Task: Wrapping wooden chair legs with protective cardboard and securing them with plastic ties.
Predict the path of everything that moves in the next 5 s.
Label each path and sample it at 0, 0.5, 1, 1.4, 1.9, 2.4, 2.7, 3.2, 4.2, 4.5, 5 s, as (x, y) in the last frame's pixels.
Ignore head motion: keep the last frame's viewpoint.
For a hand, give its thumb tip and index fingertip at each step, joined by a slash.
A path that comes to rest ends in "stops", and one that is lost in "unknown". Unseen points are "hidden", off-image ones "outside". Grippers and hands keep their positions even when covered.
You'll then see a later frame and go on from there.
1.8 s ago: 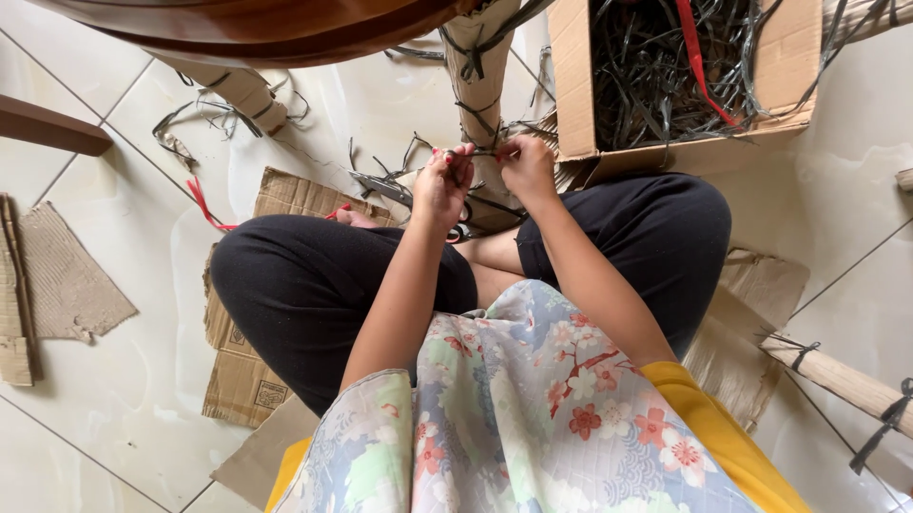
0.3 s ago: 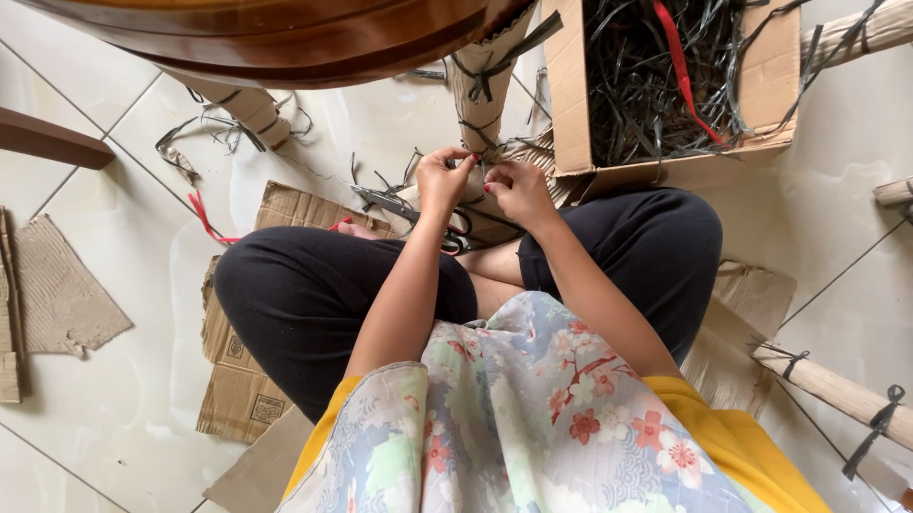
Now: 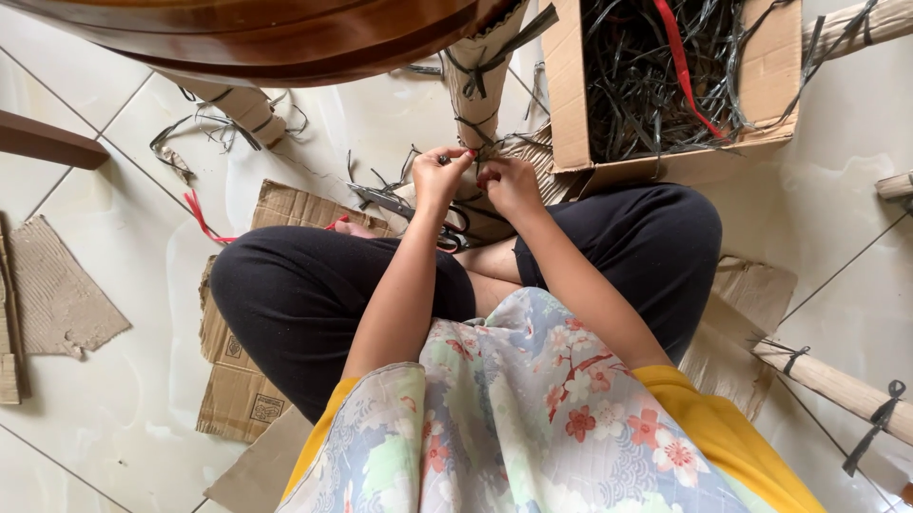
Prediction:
right hand: (486, 180)/(480, 176) (480, 164)/(481, 154) (473, 161)/(481, 158) (470, 157)/(478, 160) (468, 157)/(477, 164) (465, 176)/(465, 166) (472, 181)/(476, 171) (469, 166)/(471, 162) (468, 156)/(482, 150) (471, 158)/(484, 144) (474, 157)/(486, 143)

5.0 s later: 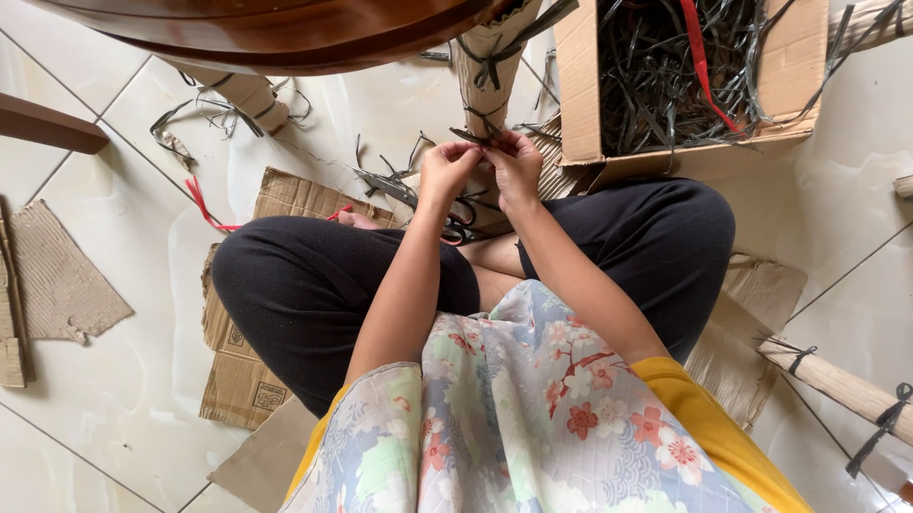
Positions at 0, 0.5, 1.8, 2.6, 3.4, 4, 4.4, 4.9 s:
scissors: (417, 202) (417, 202) (417, 202) (417, 202) (417, 202) (452, 209) (457, 192) (452, 176)
left hand: (477, 157)/(478, 149) (482, 146)/(482, 147) (476, 143)/(480, 137) (467, 136)/(445, 138) (448, 144)/(429, 138) (440, 177)/(419, 155) (444, 178)/(425, 156) (448, 177)/(427, 153)
right hand: (484, 150)/(498, 135) (490, 147)/(496, 132) (487, 138)/(498, 135) (511, 120)/(525, 124) (505, 129)/(523, 131) (453, 225)/(455, 190) (471, 201)/(486, 166) (486, 143)/(528, 108)

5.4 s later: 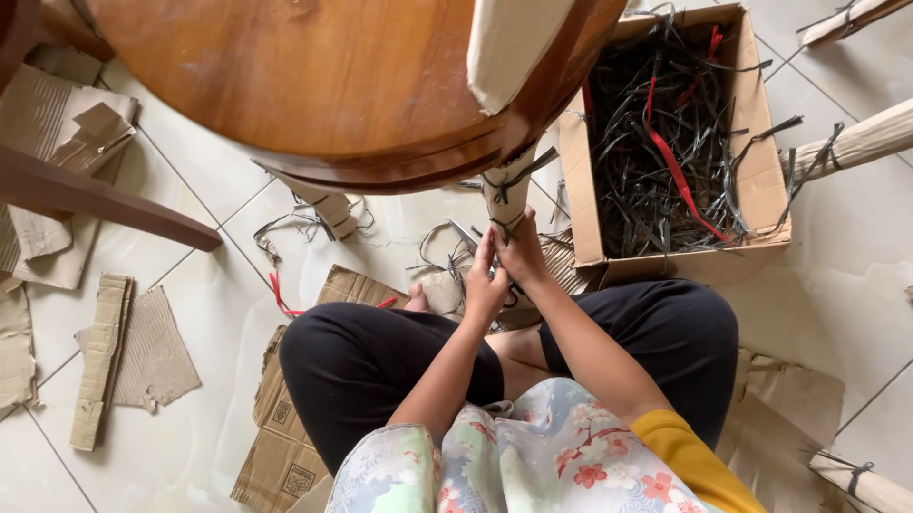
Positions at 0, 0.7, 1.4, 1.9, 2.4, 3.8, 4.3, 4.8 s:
cardboard box of plastic ties: (671, 148) (671, 148) (671, 148) (671, 148) (671, 148) (808, 101) (874, 77) (883, 109)
round wooden chair with wrapped legs: (357, 64) (320, 56) (393, 53) (471, 78) (505, 54) (478, 7) stops
left hand: (500, 273)/(487, 226) (506, 255)/(505, 200) (380, 240)/(335, 212) (383, 228)/(363, 220) (420, 230)/(396, 237) (568, 243)/(580, 222) (574, 192)/(574, 169) (631, 243)/(609, 219)
right hand: (487, 228)/(516, 201) (488, 196)/(533, 163) (517, 185)/(549, 169) (375, 237)/(387, 215) (420, 231)/(422, 214) (731, 213)/(738, 205) (731, 182)/(735, 180) (730, 176)/(729, 176)

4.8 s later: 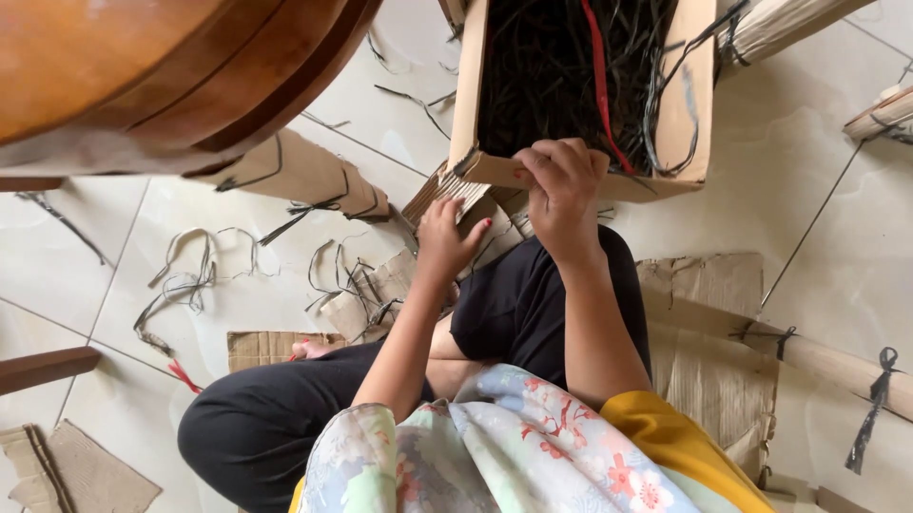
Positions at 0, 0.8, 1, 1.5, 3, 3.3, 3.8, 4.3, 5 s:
cardboard box of plastic ties: (578, 78) outside outside outside outside outside outside (173, 391) (173, 391)
left hand: (491, 224)/(463, 203) (359, 354)/(393, 342) (333, 459)/(393, 367) outside outside outside outside outside (494, 495)/(503, 473)
right hand: (512, 158)/(513, 157) outside outside outside outside outside outside outside (504, 390)/(507, 396)

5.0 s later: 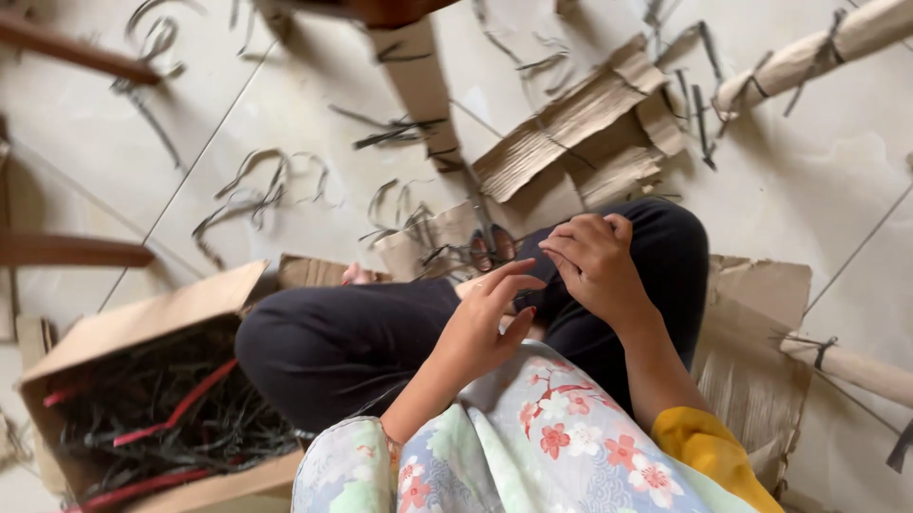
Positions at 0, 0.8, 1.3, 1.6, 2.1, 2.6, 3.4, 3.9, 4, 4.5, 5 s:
folded corrugated cardboard bundle: (599, 171) (599, 171) (551, 154) (536, 155) (513, 163) (525, 158) (529, 166) (531, 165) (533, 167) (509, 123) (501, 168)
long knotted black plastic tie: (685, 100) (685, 100) (685, 100) (685, 100) (627, 103) (640, 119) (620, 189) (683, 136) (679, 133) (720, 104) (521, 154)
left hand: (525, 311)/(541, 283) (564, 161)/(524, 96) (564, 183)/(541, 110) (516, 197)/(512, 136) (483, 200)/(491, 162) (494, 193)/(503, 157) (504, 198)/(505, 164) (501, 207)/(506, 163) (503, 212)/(508, 164) (477, 183)/(487, 151) (485, 220)/(502, 183)
right hand: (548, 235)/(548, 242) (598, 179)/(612, 156) (564, 165)/(582, 124) (566, 148)/(572, 131) (566, 97)/(573, 75) (645, 145)/(652, 134) (617, 206)/(628, 198) (658, 148)/(644, 155) (652, 148)/(639, 154) (714, 121)/(684, 124) (498, 202)/(519, 156)

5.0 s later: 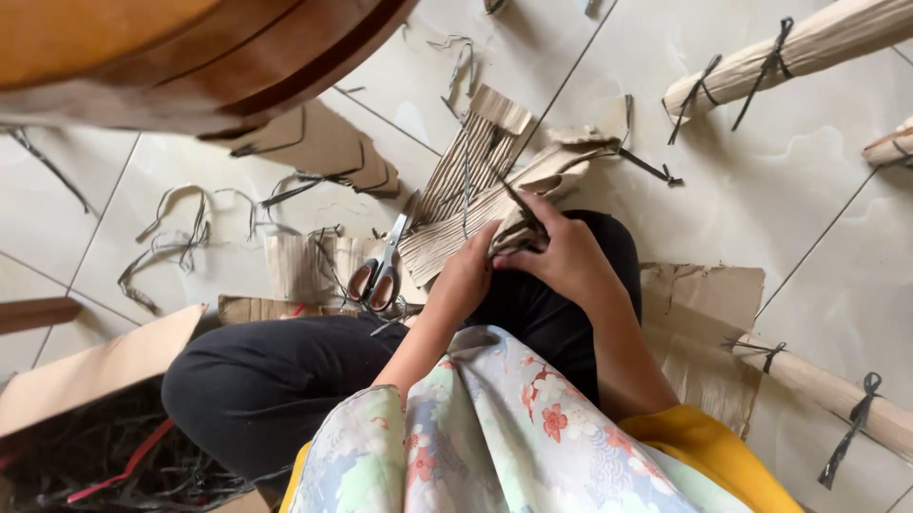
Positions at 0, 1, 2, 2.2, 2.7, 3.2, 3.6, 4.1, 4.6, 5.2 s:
folded corrugated cardboard bundle: (499, 214) (420, 246) (404, 253) (390, 264) (390, 264) (390, 264) (390, 264) (388, 258) (386, 252) (355, 345)
long knotted black plastic tie: (521, 207) (375, 250) (372, 287) (372, 287) (372, 287) (372, 287) hidden hidden hidden hidden
left hand: (488, 261)/(502, 220) (403, 271)/(397, 254) (364, 230)/(324, 226) (349, 215)/(314, 224) (360, 209)/(334, 219) (365, 140)/(321, 136) (399, 169)/(369, 159) (401, 121)/(395, 121) (374, 221)/(375, 199) (356, 413)/(357, 398)
right hand: (501, 253)/(518, 197) (393, 288)/(392, 268) (422, 172)/(429, 157) (419, 172)/(424, 161) (372, 219)/(348, 178) (357, 150)/(345, 117) (396, 146)/(393, 132) (421, 151)/(422, 151) (389, 189)/(362, 156) (386, 393)/(375, 359)

